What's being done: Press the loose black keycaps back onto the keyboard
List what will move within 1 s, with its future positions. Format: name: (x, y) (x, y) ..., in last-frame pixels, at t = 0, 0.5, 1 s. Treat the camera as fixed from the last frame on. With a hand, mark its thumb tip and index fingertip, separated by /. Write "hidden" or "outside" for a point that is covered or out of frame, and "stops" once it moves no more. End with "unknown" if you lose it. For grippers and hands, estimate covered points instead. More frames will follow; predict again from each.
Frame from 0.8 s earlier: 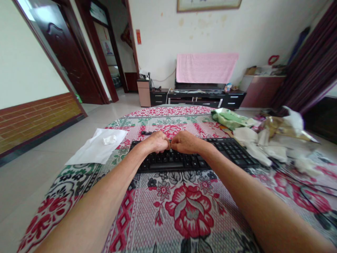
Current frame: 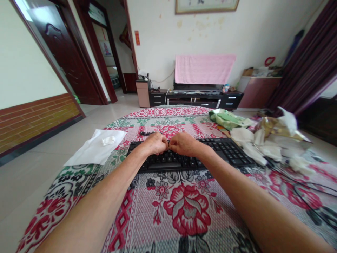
small black keycap: (168, 143) (160, 134) (160, 134)
left hand: (166, 148)/(167, 150) (158, 137)/(158, 138) (150, 140)/(149, 145)
right hand: (173, 147)/(172, 150) (176, 135)/(174, 138) (175, 138)/(175, 143)

